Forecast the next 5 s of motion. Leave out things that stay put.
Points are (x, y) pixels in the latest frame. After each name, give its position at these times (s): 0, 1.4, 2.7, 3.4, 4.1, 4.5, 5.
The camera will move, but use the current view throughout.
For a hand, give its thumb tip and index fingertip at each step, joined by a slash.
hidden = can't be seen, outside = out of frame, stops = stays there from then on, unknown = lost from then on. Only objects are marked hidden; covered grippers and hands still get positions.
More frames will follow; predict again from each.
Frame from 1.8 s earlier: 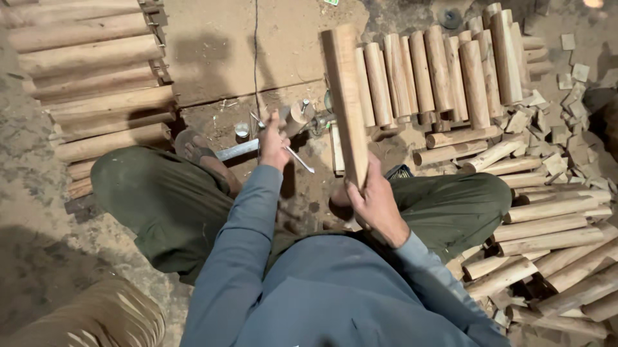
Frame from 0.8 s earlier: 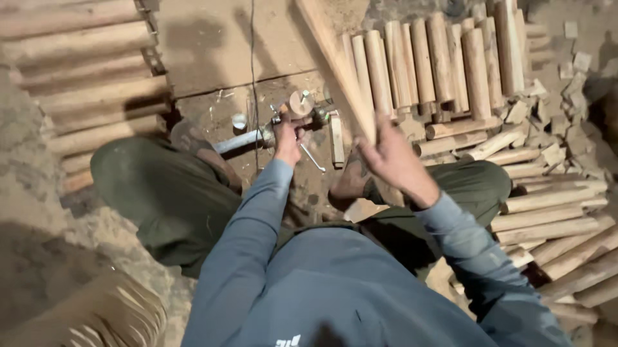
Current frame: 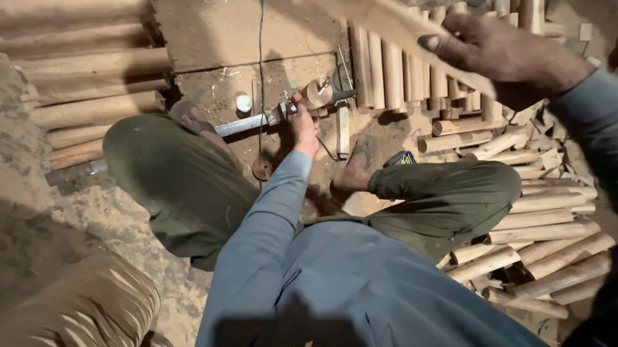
squared wooden stick: (415, 34) (350, 95) (386, 79) (346, 131) (353, 156) stops
long ring wrench: (314, 132) (313, 129) (311, 129) (317, 136) (386, 121) (383, 103) (380, 95)
small open-end wrench: hidden hidden hidden (299, 107) (326, 122) (328, 119) (322, 119)
left hand: (299, 102)/(310, 107) (299, 93)/(312, 103) (297, 90)/(312, 100) (324, 101)/(319, 104) (329, 118)/(319, 91) (333, 113)/(325, 83) (332, 107)/(325, 82)
right hand: (439, 48)/(446, 47) (373, 144)/(388, 125) (366, 136)/(376, 124) (333, 144)/(328, 148) (388, 118)/(381, 119) (370, 90)/(365, 93) (357, 92)/(356, 93)

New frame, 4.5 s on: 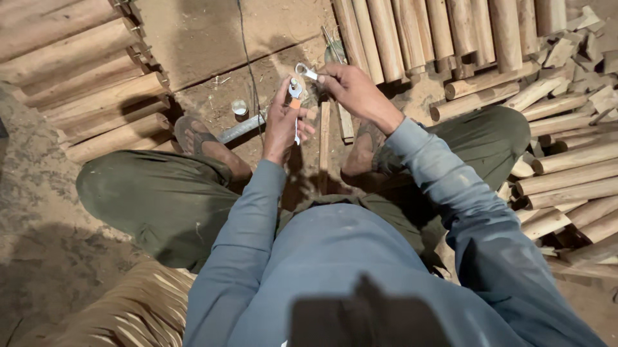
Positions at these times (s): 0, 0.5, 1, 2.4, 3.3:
long ring wrench: (338, 88) (340, 79) (341, 80) (328, 100) (323, 111)
metal bolt with nuts: (295, 85) (295, 84) (295, 83) (290, 94) (288, 97)
left hand: (299, 107)/(287, 77) (294, 101)/(287, 77) (297, 97)/(291, 77) (310, 87)/(298, 86) (306, 88)/(297, 86)
right hand: (320, 78)/(319, 81) (313, 81)/(316, 82) (315, 79)/(317, 81) (346, 104)/(334, 104) (340, 117)/(328, 116)

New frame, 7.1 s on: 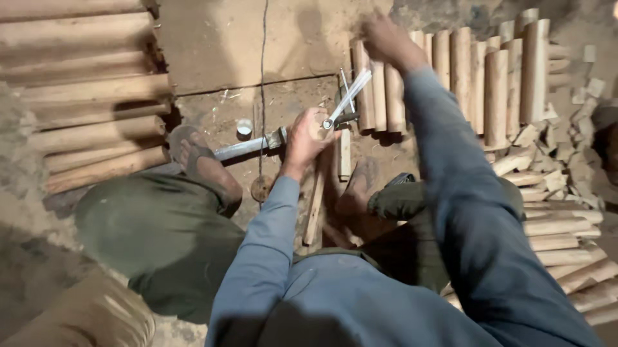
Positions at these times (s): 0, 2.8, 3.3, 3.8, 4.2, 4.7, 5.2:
long ring wrench: (349, 98) (293, 126) (323, 159) (342, 104) (301, 158) (336, 153) (328, 105)
metal bolt with nuts: (327, 124) (329, 126) (317, 129) (326, 133) (323, 127) (311, 141) (325, 134)
right hand: (373, 59)/(368, 59) (218, 108)/(199, 90) (336, 191)/(334, 166) (362, 54)/(361, 23) (262, 189)/(235, 178) (370, 142)/(366, 119) (347, 37)/(342, 34)

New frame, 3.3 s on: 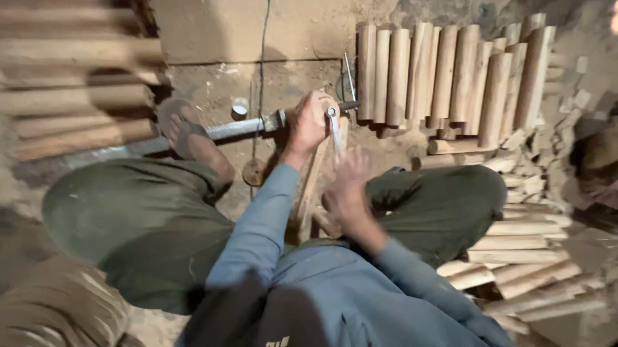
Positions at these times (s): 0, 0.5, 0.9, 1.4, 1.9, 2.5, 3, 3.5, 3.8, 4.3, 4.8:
long ring wrench: (337, 143) (349, 92) (312, 141) (357, 137) (338, 91) (311, 151) (315, 116) (344, 89) (363, 127) (362, 146) (358, 140)
metal bolt with nuts: (332, 112) (329, 121) (336, 112) (330, 123) (331, 121) (319, 122) (331, 118) stops
left hand: (343, 121)/(330, 101) (341, 131)/(328, 110) (345, 121)/(334, 105) (342, 126)/(330, 107) (340, 129)/(330, 109) (340, 121)/(327, 99) (341, 125)/(327, 107) (339, 130)/(326, 111) (338, 130)/(323, 108) (322, 140)/(315, 104) (274, 108)/(262, 56)
right hand: (333, 181)/(334, 156) (371, 45)/(372, 14) (260, 173)/(234, 159) (373, 135)/(371, 112) (358, 26)/(353, 22) (285, 195)/(270, 181) (217, 91)/(193, 84) (368, 32)/(363, 30) (405, 112)/(394, 112) (405, 158)/(381, 163) (266, 165)/(271, 155)

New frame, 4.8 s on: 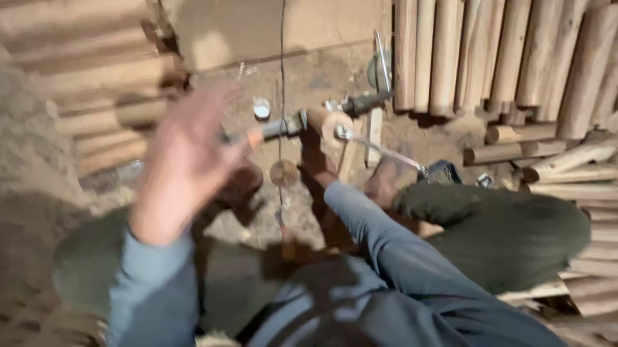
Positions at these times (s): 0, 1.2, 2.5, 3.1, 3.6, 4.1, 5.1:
long ring wrench: (383, 151) (383, 151) (410, 168) (367, 188) (380, 189) (366, 188) (333, 183)
small open-end wrench: hidden hidden (337, 158) (355, 145) (348, 144) (332, 142) hidden
left hand: (263, 140)/(241, 82) (268, 157)/(253, 132) (346, 151)/(354, 153) (347, 130)/(358, 153) (339, 123)/(352, 121) (331, 120)/(336, 123) (338, 112)/(331, 127)
right hand: (297, 161)/(301, 149) (305, 154)/(304, 144) (410, 164)/(396, 159) (373, 173)/(365, 173) (387, 174)/(373, 176) (367, 179)/(356, 169) (338, 170)/(322, 188)

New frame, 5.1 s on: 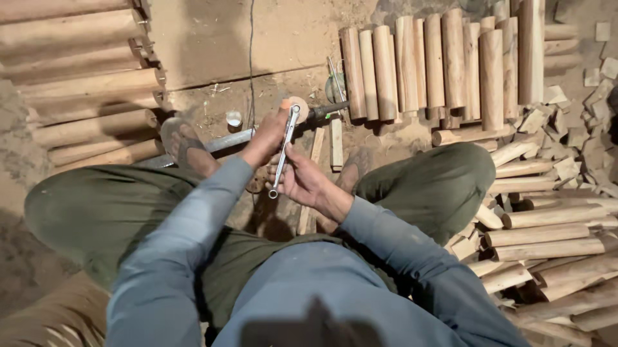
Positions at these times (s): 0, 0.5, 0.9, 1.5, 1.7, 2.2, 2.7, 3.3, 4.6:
long ring wrench: (284, 152) (291, 142) (296, 141) (297, 137) (313, 137) (287, 149) (280, 142) stops
small open-end wrench: hidden hidden hidden hidden (283, 115) (266, 123) hidden hidden hidden
left hand: (287, 103)/(286, 121) (286, 100)/(289, 122) (300, 117)/(294, 127) (309, 121)/(297, 132) (303, 128)/(285, 138) (274, 121)/(277, 128) (267, 105)/(274, 120) (269, 104)/(279, 125) (272, 106)/(281, 116)
right hand: (288, 142)/(275, 158) (291, 141)/(287, 155) (296, 147)/(290, 169) (300, 143)/(297, 163) (320, 145)/(321, 161) (304, 146)/(308, 155) (291, 112)/(286, 94) (289, 111)/(287, 99) (289, 111)/(282, 97)

